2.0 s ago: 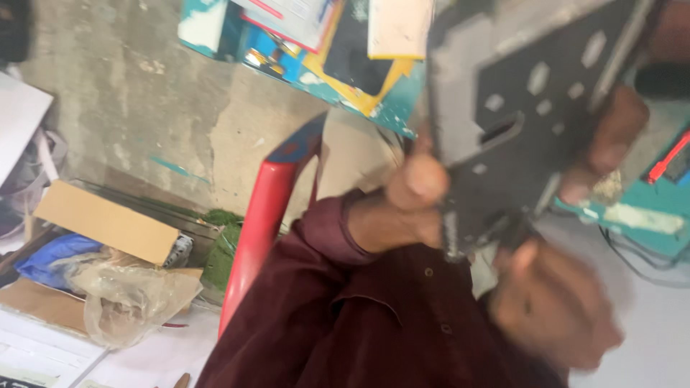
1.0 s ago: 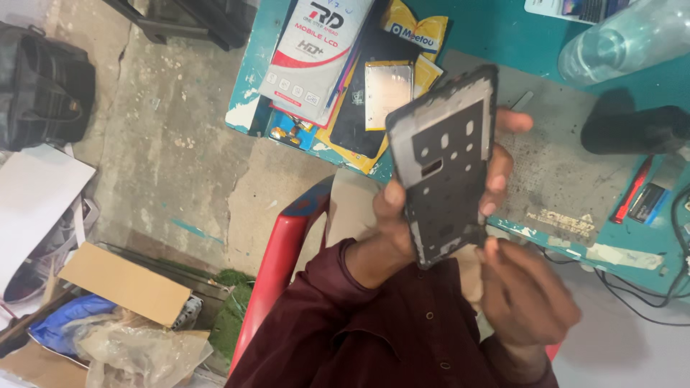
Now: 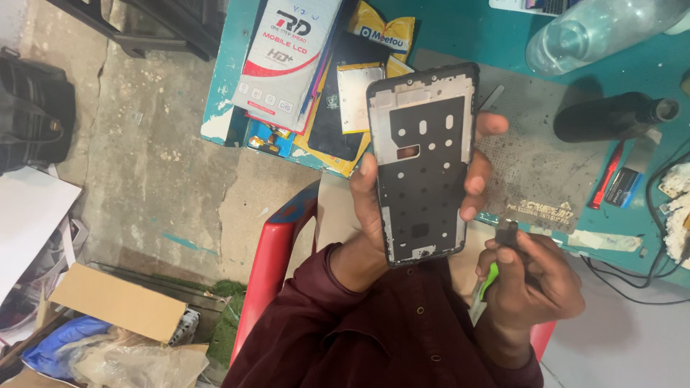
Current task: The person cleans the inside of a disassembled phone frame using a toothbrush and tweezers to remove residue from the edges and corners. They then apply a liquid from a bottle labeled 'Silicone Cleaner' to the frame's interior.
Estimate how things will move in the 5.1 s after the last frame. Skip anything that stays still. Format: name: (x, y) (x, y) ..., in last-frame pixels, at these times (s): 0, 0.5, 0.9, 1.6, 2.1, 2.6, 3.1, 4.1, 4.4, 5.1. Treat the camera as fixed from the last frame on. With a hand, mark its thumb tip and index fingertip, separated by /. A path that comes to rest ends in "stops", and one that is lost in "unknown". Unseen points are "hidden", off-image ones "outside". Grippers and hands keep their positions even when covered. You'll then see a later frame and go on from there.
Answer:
black and silver phone frame: (423, 167) (424, 171) (428, 175) (437, 174) (423, 152) (418, 162) (419, 150) (417, 143) (411, 145) (412, 150)
green and black toothbrush: (498, 259) (494, 259) (494, 257) (495, 257) (484, 263) (475, 272) (469, 260) (458, 261) (460, 260) (434, 260)
left hand: (357, 151)/(462, 123) (362, 158)/(464, 122) (364, 159)/(476, 126) (372, 152)/(498, 133) (361, 135)/(470, 108) (340, 147)/(477, 133) (364, 116)/(449, 157) (370, 119)/(443, 146) (354, 121)/(438, 143) (344, 131)/(424, 143)
right hand: (508, 242)/(519, 233) (501, 243)/(512, 229) (503, 244)/(514, 229) (506, 243)/(520, 227) (491, 247)/(504, 226) (485, 258)/(477, 245) (478, 243)/(477, 228) (466, 245)/(475, 225) (467, 242)/(484, 225) (430, 249)/(443, 240)

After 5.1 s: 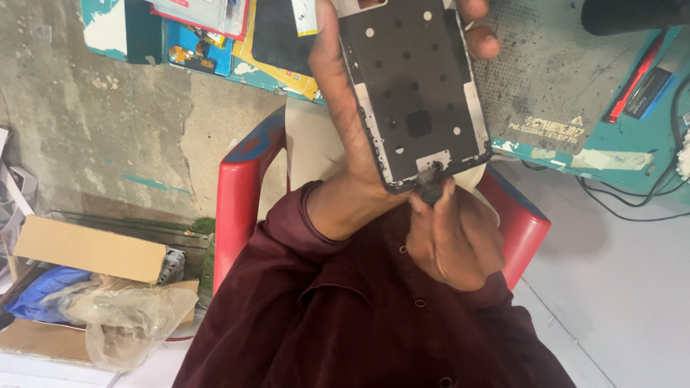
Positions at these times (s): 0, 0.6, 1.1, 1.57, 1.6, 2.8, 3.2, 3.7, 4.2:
black and silver phone frame: (408, 48) (420, 64) (442, 88) (434, 100) (435, 102) (411, 95) (411, 94) (412, 93) (406, 86)
green and black toothbrush: (433, 199) (488, 187) (467, 197) (464, 200) (463, 201) (436, 217) (436, 217) (429, 217) (441, 207)
left hand: (307, 23)/(425, 34) (307, 24)/(488, 41) (342, 36)/(496, 24) (334, 51)/(488, 41) (333, 52)/(487, 42) (320, 75)/(464, 60) (321, 75)/(461, 60) (321, 81)/(460, 66) (318, 83)/(452, 64)
right hand: (429, 185)/(446, 175) (518, 172)/(498, 162) (495, 188)/(478, 164) (486, 194)/(501, 156) (484, 196)/(506, 158) (451, 215)/(479, 208) (450, 213)/(479, 199) (440, 210)/(453, 201) (447, 198)/(448, 195)

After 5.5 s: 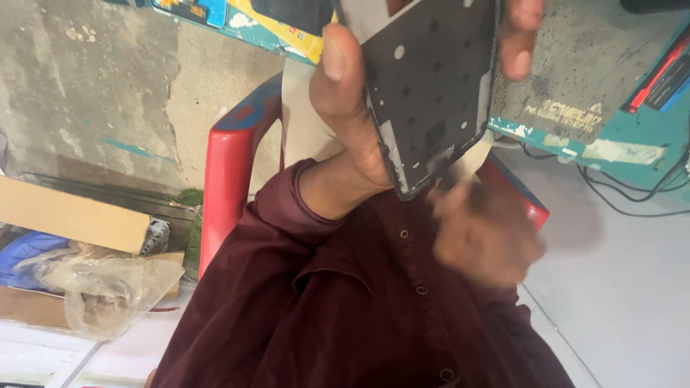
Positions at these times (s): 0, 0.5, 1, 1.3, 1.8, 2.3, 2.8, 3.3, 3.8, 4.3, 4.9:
black and silver phone frame: (429, 59) (430, 66) (398, 50) (390, 55) (404, 56) (405, 46) (407, 35) (380, 49) (381, 72) (385, 66) (410, 58)
green and black toothbrush: (444, 188) (430, 209) (504, 194) (467, 200) (457, 183) (454, 170) (429, 180) (422, 177) (415, 187) hidden hidden
left hand: (320, 56)/(457, 16) (314, 66)/(466, 11) (242, 40)/(463, 43) (237, 57)/(480, 45) (261, 56)/(474, 40) (275, 40)/(454, 46) (290, 36)/outside (280, 54)/outside (283, 62)/outside (290, 60)/outside (319, 44)/outside
right hand: (454, 184)/(458, 202) (443, 180)/(459, 204) (528, 178)/(523, 182) (483, 186)/(488, 191) (466, 176)/(470, 186) (464, 169)/(468, 171) (448, 173)/(447, 184) (447, 168)/(451, 186) (432, 174)/(439, 187) (436, 171)/(440, 181) (432, 185)/(437, 187)

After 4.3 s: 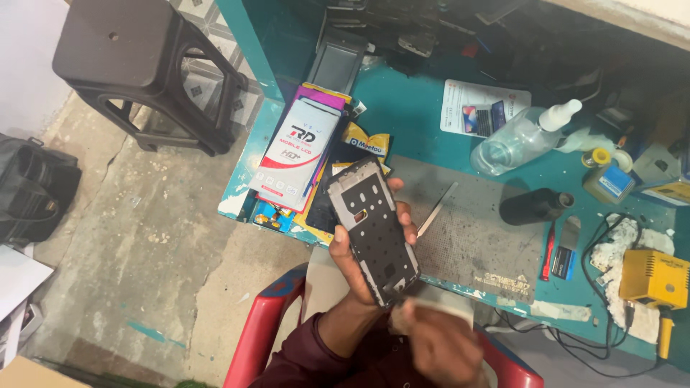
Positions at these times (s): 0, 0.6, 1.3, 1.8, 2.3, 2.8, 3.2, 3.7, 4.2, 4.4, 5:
black and silver phone frame: (374, 232) (385, 229) (373, 215) (380, 218) (356, 217) (377, 214) (373, 214) (362, 211) (397, 223) (407, 230) (415, 235)
green and black toothbrush: hidden hidden (483, 253) (490, 231) (488, 236) (465, 304) (431, 333) (493, 236) (501, 241) stops
left hand: (333, 227)/(379, 180) (346, 221)/(393, 177) (329, 203)/(383, 172) (331, 198)/(411, 196) (310, 213)/(367, 177) (325, 211)/(401, 209) (322, 214)/(397, 208) (313, 204)/(384, 200) (359, 204)/(430, 204) (369, 201)/(443, 202) (377, 204)/(451, 216)
right hand: (408, 303)/(412, 310) (406, 305)/(409, 305) (475, 259)/(484, 246) (478, 241)/(483, 226) (487, 222)/(503, 204) (456, 286)/(469, 268) (439, 317)/(436, 300) (492, 252)/(503, 223) (418, 301)/(420, 286) (416, 306)/(415, 295) (416, 307)/(410, 300)

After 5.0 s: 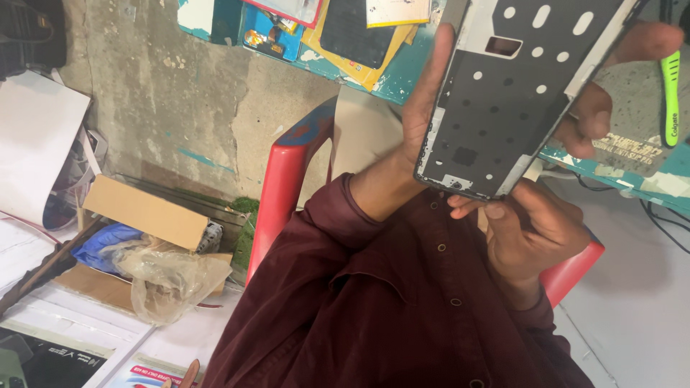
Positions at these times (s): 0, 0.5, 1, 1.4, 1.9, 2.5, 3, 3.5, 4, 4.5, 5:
black and silver phone frame: (512, 73) (531, 93) (521, 115) (479, 131) (472, 199) (424, 183) (464, 205) (473, 217) (501, 219) (454, 215) (464, 221)
left hand: (448, 15)/(604, 26) (430, 53)/(564, 55) (425, 153)/(499, 88) (430, 168)/(471, 83) (428, 168)/(462, 66) (443, 104)/(477, 94) (460, 128)/(528, 94) (402, 216)/(518, 103) (388, 340)/(497, 102) (419, 109)/(540, 122) (446, 121)/(549, 127)
right hand: (491, 188)/(484, 174) (514, 209)/(501, 182) (521, 238)/(511, 207) (567, 208)/(540, 184) (569, 156)/(566, 130) (665, 62)/outside outside (680, 129)/outside outside (669, 137)/outside (611, 163)/outside

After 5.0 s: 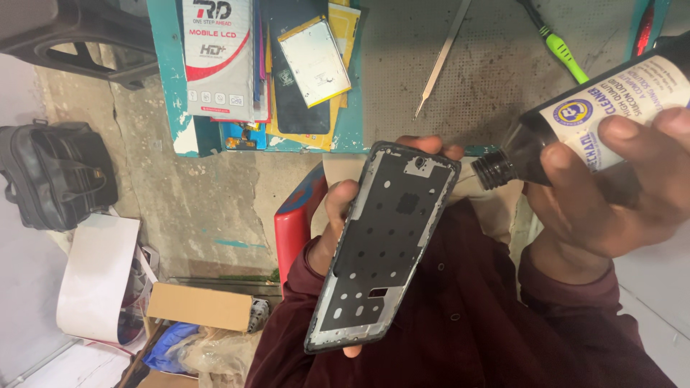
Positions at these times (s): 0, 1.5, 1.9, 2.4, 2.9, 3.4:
black and silver phone frame: (383, 248) (391, 245) (398, 246) (398, 247) (397, 243) (395, 241)
dark silicone cleaner bottle: (604, 113) (608, 121) (607, 127) (601, 133) (600, 139) (593, 142)
left hand: (345, 179)/(420, 160) (361, 181)/(427, 159) (391, 309)/(371, 194) (377, 331)/(374, 195) (383, 329)/(370, 191) (383, 324)/(364, 189)
right hand: (509, 160)/(553, 161) (530, 144)/(549, 159) (524, 161)/(539, 162) (540, 151)/(533, 164) (537, 158)/(529, 184) (527, 171)/(516, 192)

